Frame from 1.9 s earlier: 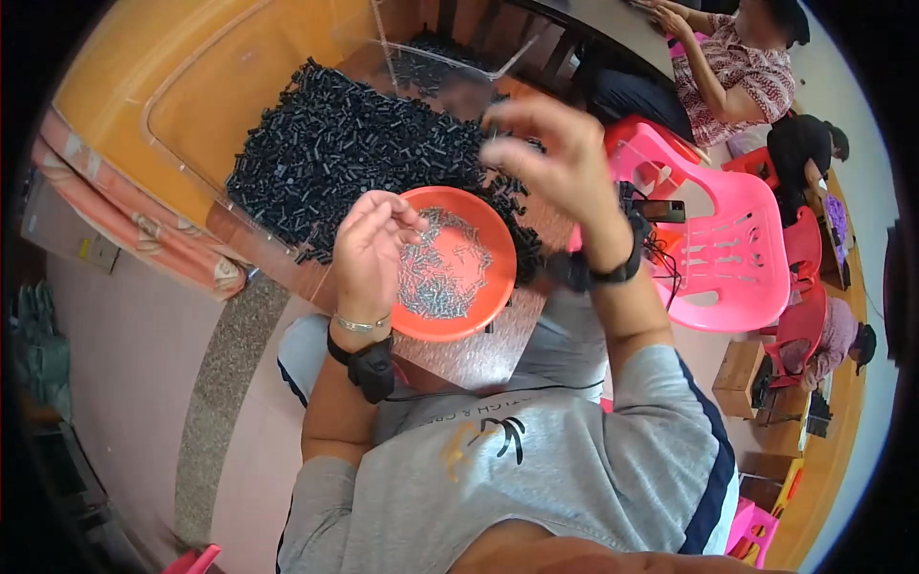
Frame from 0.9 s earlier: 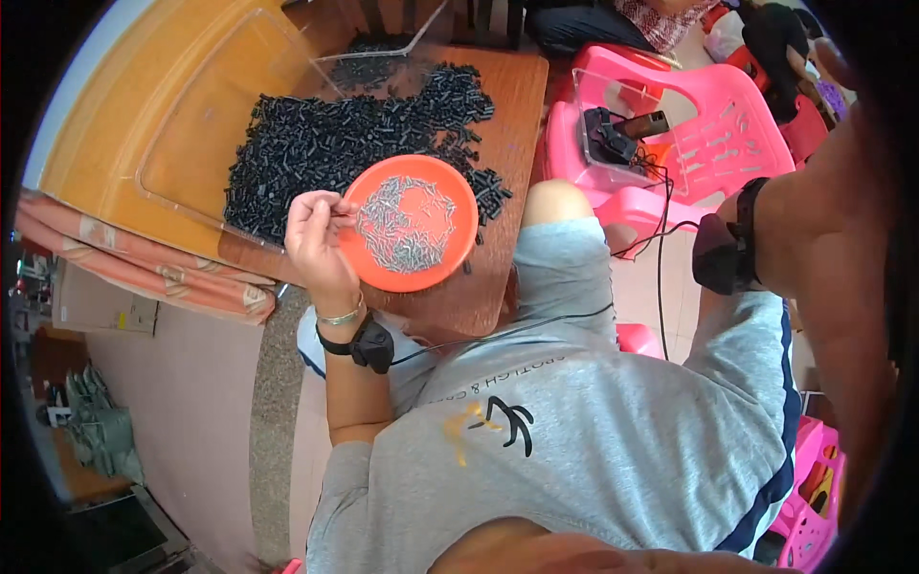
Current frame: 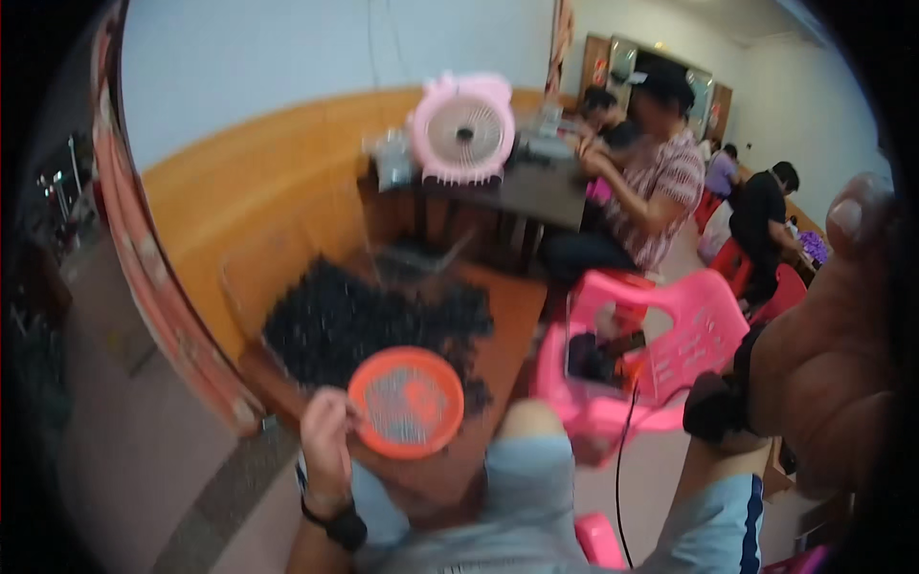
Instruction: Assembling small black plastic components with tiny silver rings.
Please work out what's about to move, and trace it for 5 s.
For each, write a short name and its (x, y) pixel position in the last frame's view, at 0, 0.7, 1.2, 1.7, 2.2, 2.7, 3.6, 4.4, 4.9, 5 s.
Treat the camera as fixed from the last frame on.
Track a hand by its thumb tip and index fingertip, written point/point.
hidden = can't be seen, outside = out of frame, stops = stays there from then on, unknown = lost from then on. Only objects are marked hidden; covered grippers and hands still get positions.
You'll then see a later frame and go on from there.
small black plastic piece: hidden hidden hidden (489, 339) (433, 393) (437, 390) (432, 390) (430, 397) (426, 401) (425, 403)
left hand: (340, 406)/(350, 408) (320, 438)/(332, 442) (318, 414)/(327, 418) (329, 407)/(338, 408) (427, 401)/(427, 382) (435, 395)/(433, 384) (426, 388)/(436, 392) (423, 394)/(437, 399) (418, 398)/(432, 404) (416, 398)/(432, 402)
right hand: (691, 208)/(683, 38) (495, 338)/(495, 328) (475, 353)/(477, 344) (489, 343)/(485, 344) (441, 383)/(434, 394) (445, 380)/(435, 393) (441, 400)/(438, 382) (438, 406)/(433, 388) (434, 408)/(427, 391) (432, 410)/(426, 392)

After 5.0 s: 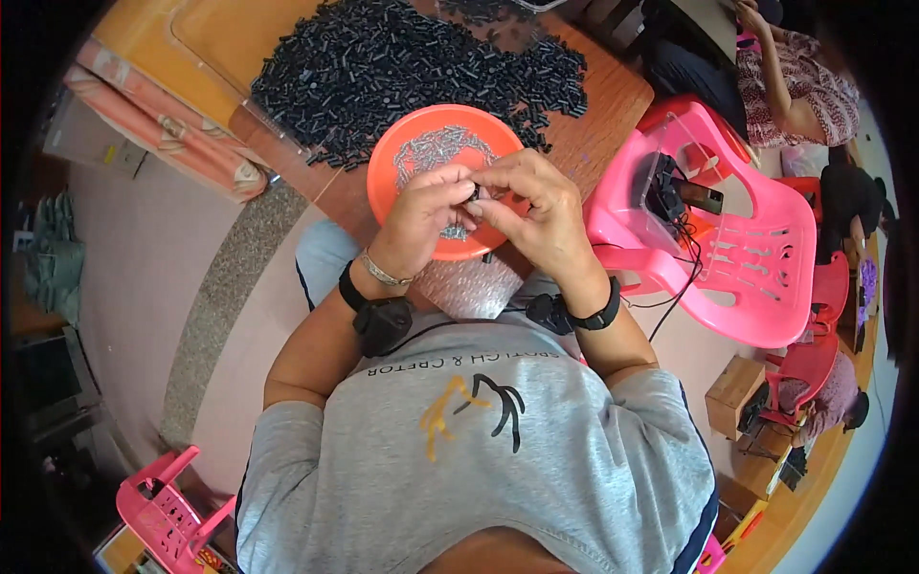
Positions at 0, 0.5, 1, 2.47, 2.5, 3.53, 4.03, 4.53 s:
small black plastic piece: (474, 192) (444, 170) (420, 184) hidden hidden hidden hidden (418, 199)
left hand: (463, 182)/(483, 192) (431, 163)/(446, 175) (412, 177)/(428, 184) (452, 197)/(464, 206) (453, 198)/(464, 207) unknown
right hand: (483, 205)/(480, 178) (481, 234)/(478, 219) (476, 205)/(480, 198) (471, 222)/(463, 187) (472, 221)/(464, 187) (583, 114)/(589, 97) (564, 93)/(561, 83) (581, 120)/(579, 114)

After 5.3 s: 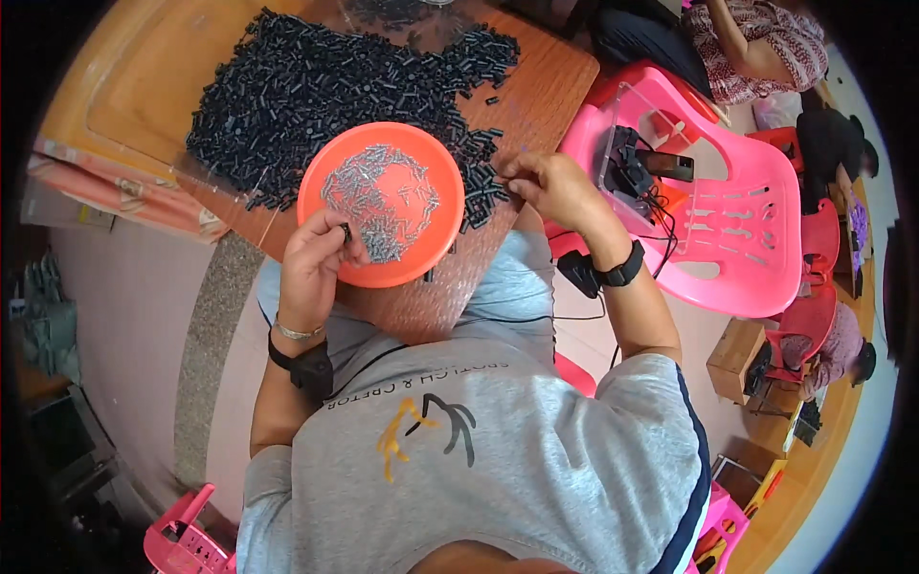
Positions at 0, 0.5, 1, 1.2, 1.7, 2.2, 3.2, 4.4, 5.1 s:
small black plastic piece: (346, 232) (347, 232) (349, 232) (349, 233) (365, 231) (369, 242) (446, 219) (438, 227) (441, 239)
small black plastic piece: hidden hidden (486, 124) (493, 126) (548, 94) (544, 96) (453, 189) (432, 214) (431, 222)
right hand: (512, 191)/(512, 175) (504, 169)/(506, 161) (489, 125)/(488, 126) (499, 128)/(499, 130) (514, 139)/(505, 133) (551, 91)/(555, 84) (462, 179)/(448, 171) (446, 209)/(439, 201) (442, 227)/(438, 218)

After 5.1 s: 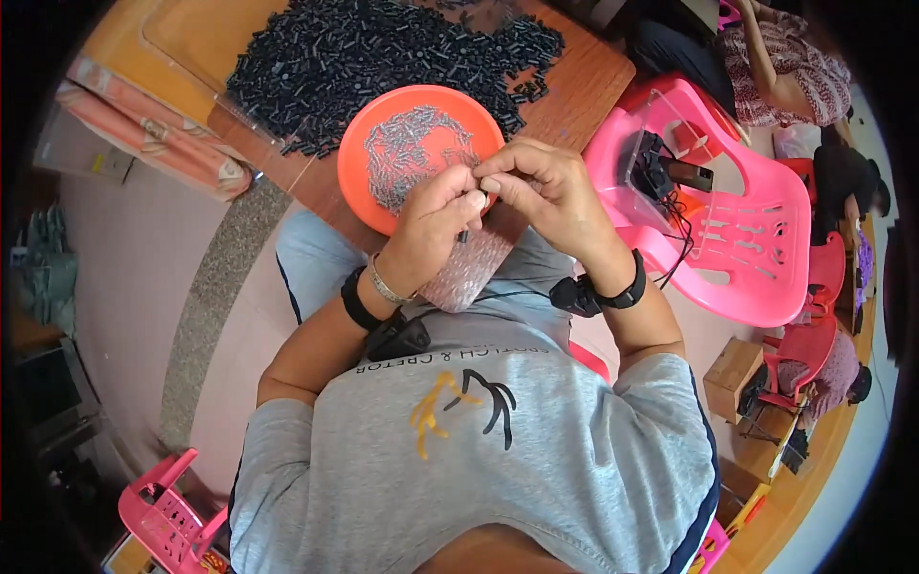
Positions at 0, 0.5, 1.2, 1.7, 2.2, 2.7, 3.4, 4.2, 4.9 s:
small black plastic piece: (484, 199) (482, 199) (478, 194) (476, 198) (476, 199) (476, 201) (481, 201) (487, 221) (483, 210)
small black plastic piece: (482, 177) (480, 183) (478, 178) (476, 188) (475, 190) (475, 189) (482, 192) stops
left hand: (479, 198)/(481, 205) (475, 195)/(480, 202) (472, 189)/(478, 200) (466, 193)/(479, 204) (466, 196)/(477, 206) (467, 196)/(475, 204) (475, 205)/(477, 213) (479, 216)/(481, 225) (473, 201)/(489, 208)
right hand: (490, 185)/(486, 176) (489, 177)/(481, 175) (475, 213)/(479, 171) (470, 215)/(476, 181) (468, 219)/(472, 183) (467, 220)/(471, 171) (471, 227)/(475, 177) (491, 202)/(489, 202) (470, 228)/(476, 185)

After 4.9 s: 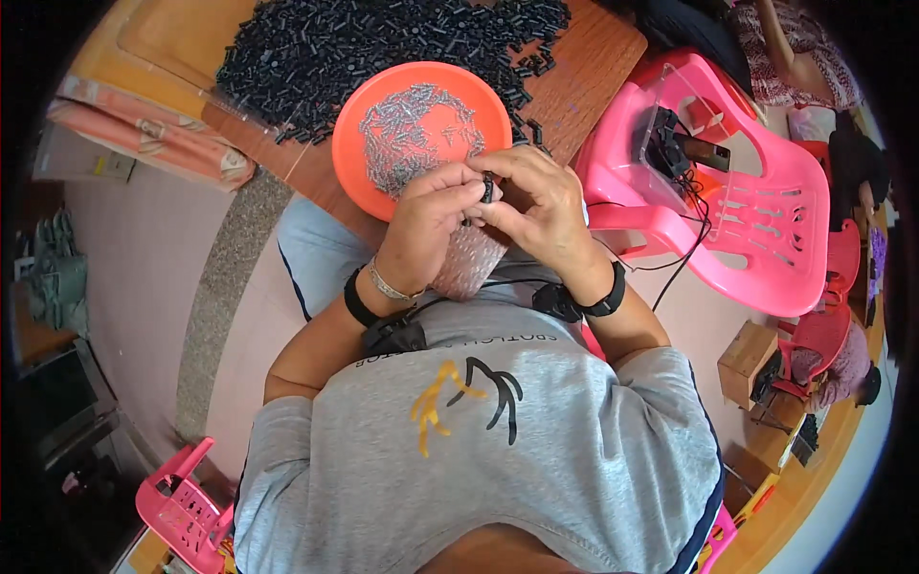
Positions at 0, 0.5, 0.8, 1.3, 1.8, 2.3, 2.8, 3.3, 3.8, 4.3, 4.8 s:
small black plastic piece: hidden hidden hidden hidden hidden hidden hidden hidden (450, 117) (447, 153) (438, 169)
left hand: (476, 182)/(493, 189) (481, 196)/(491, 196) (477, 195)/(491, 194) (475, 193)/(497, 189) (476, 182)/(495, 181) (438, 170)/(454, 175) (398, 168)/(414, 172) (395, 169)/(410, 170) (422, 138)/(444, 142) (433, 150)/(449, 156) (427, 164)/(443, 171)
right hand: (474, 211)/(478, 166) (472, 217)/(480, 169) (471, 219)/(479, 169) (469, 216)/(477, 176) (470, 213)/(480, 165) outside (486, 46)/(475, 34) (462, 44)/(461, 36) (461, 121)/(452, 98) (465, 156)/(447, 132) (450, 182)/(442, 155)

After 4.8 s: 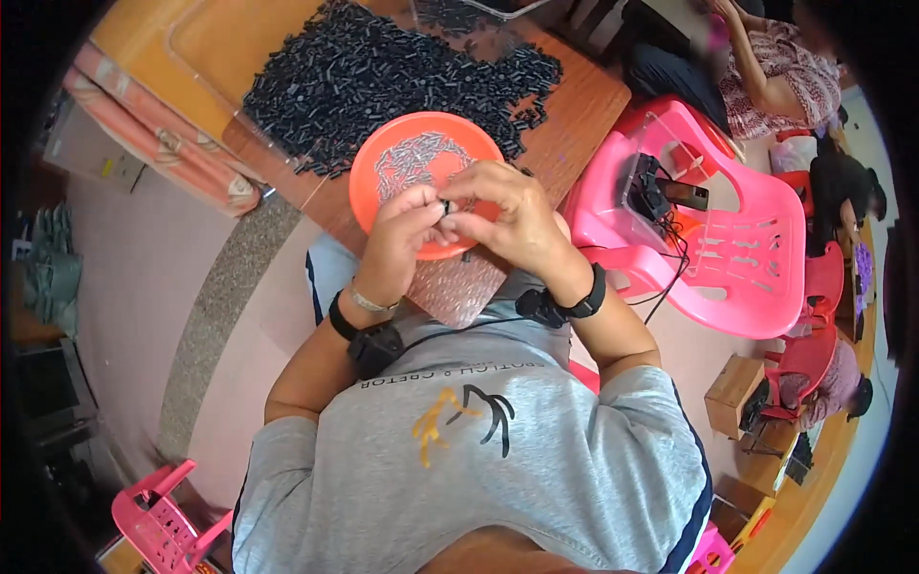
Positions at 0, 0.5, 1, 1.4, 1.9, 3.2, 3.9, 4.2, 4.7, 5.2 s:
small black plastic piece: (445, 208) (438, 223) (399, 210) (389, 213) (356, 200) (423, 193) (432, 183) stops
tiny silver spring: hidden hidden hidden hidden hidden hidden (436, 154) (431, 168) (433, 177) hidden
left hand: (436, 203)/(449, 210) (429, 213)/(446, 213) (386, 208)/(400, 211) (374, 210)/(390, 213) (345, 197)/(359, 200) (410, 191)/(421, 195) (421, 180)/(432, 182) (423, 181)/(435, 184) stops
right hand: (455, 220)/(449, 195) (451, 236)/(441, 207) (530, 136)/(525, 123) (510, 122)/(508, 111) (518, 137)/(513, 126) (453, 148)/(449, 147) (445, 147)/(438, 149) (438, 162)/(430, 163) (439, 169)/(431, 170) (438, 192)/(426, 174)

